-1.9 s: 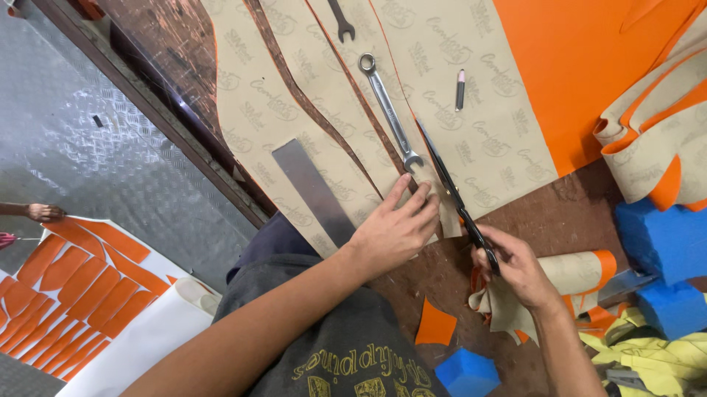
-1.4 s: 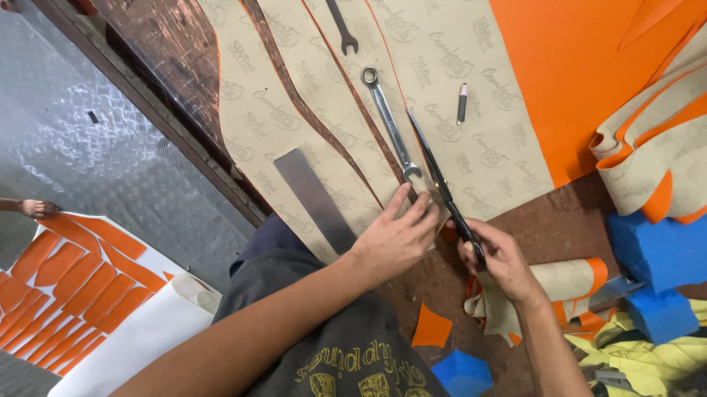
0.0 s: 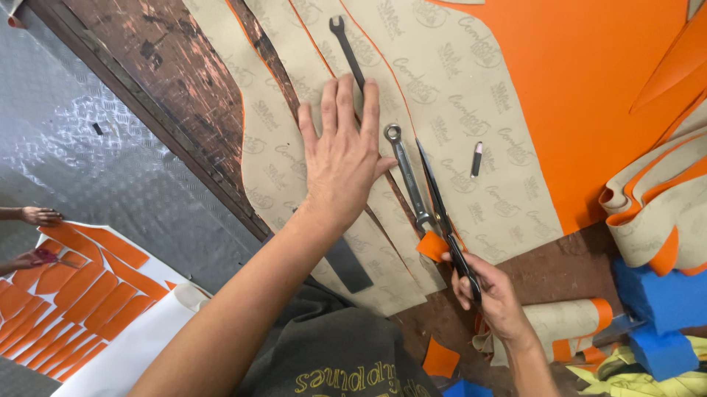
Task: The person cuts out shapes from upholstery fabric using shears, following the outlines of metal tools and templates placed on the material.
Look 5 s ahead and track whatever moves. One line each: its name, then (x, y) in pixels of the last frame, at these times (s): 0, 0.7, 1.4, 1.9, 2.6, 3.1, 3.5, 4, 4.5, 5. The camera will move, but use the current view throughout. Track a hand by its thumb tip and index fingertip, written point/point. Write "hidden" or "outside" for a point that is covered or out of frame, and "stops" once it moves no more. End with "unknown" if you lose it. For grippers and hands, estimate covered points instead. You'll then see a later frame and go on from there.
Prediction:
black tailor's shears: (444, 221) (438, 209) (437, 186) (436, 163) (440, 149) (436, 144) (424, 133) (410, 121) (382, 96) (370, 72)
left hand: (394, 164)/(368, 83) (395, 178)/(371, 84) (396, 179)/(371, 87) (394, 176)/(369, 82) (393, 175)/(372, 87) (359, 104)/(345, 43) (331, 67)/(303, 2) stops
right hand: (461, 282)/(446, 257) (453, 266)/(437, 243) (456, 249)/(441, 225) (464, 229)/(444, 206) (474, 205)/(452, 184) (464, 198)/(449, 184) (455, 184)/(440, 172) (433, 172)/(422, 159) (403, 148)/(395, 139) (391, 129)/(382, 121)

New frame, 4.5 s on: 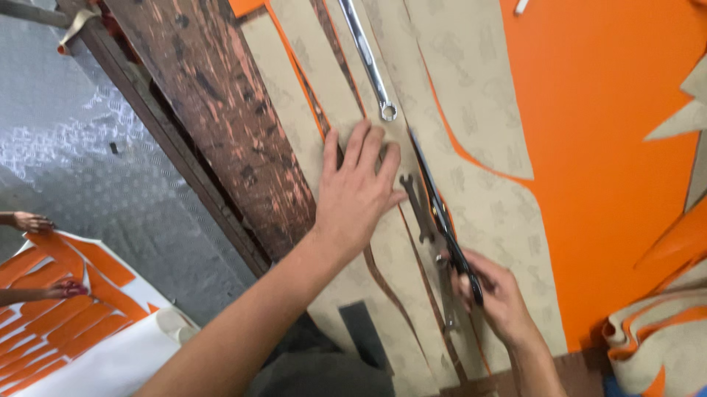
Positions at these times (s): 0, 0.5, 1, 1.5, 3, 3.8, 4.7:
black tailor's shears: (441, 216) (435, 199) (437, 193) (433, 187) (427, 144) (414, 116) (416, 116)
left hand: (403, 199)/(393, 147) (406, 198)/(391, 145) (405, 193)/(393, 142) (361, 93)/(325, 9) (365, 97)/(339, 22) (363, 101)/(341, 35) (365, 107)/(343, 41)
right hand: (461, 278)/(447, 255) (456, 266)/(440, 243) (457, 252)/(439, 234) (453, 243)/(437, 224) (444, 194)/(430, 187) (430, 171)/(418, 169) (432, 168)/(420, 163)

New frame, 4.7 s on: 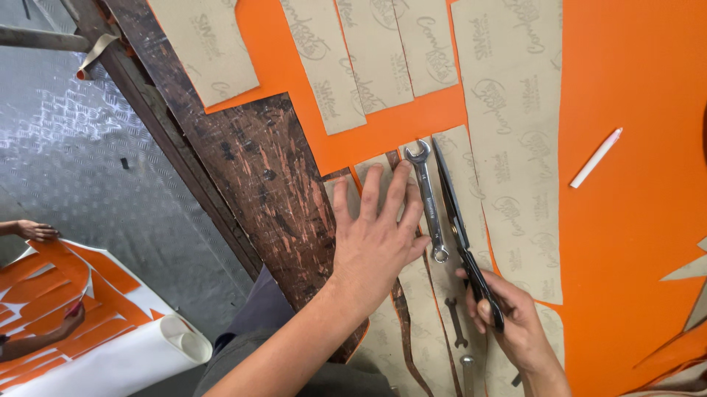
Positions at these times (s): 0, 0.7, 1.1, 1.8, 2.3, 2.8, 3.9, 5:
black tailor's shears: (460, 232) (534, 189) (559, 132) (559, 153) (581, 155) (490, 283) outside outside
small dark open-end wrench: (456, 323) (456, 323) (456, 323) (456, 323) (456, 323) (456, 323) (456, 323) (475, 333)
large shiny combination wrench: (429, 201) (429, 201) (429, 201) (429, 201) (429, 201) (429, 201) (479, 236) (545, 322)
left hand: (422, 240)/(409, 186) (420, 240)/(411, 190) (421, 237)/(417, 183) (423, 236)/(423, 193) (421, 240)/(421, 192) (411, 228)/(412, 181) (463, 216)/(467, 219) (448, 280)/(454, 281)
right hand: (479, 299)/(459, 272) (584, 230)/(560, 219) (550, 157)/(545, 149) (526, 129)/(527, 115) (526, 198)/(526, 177) (518, 349)/(486, 319) outside/(461, 384) (448, 339)/(456, 338)

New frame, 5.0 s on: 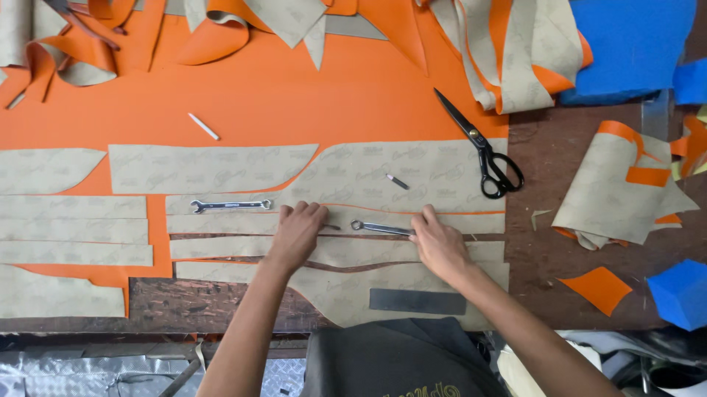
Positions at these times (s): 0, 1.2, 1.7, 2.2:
small dark open-end wrench: (328, 226) (359, 158) stops
medium silver combination wrench: (389, 229) (436, 162) stops
left hand: (314, 225)/(324, 219) (356, 231)/(346, 203) (323, 225)/(317, 201) (280, 228)/(275, 212)
right hand: (410, 236)/(417, 227) (441, 237)/(440, 216) (484, 225)/(484, 215) (481, 220)/(482, 206)

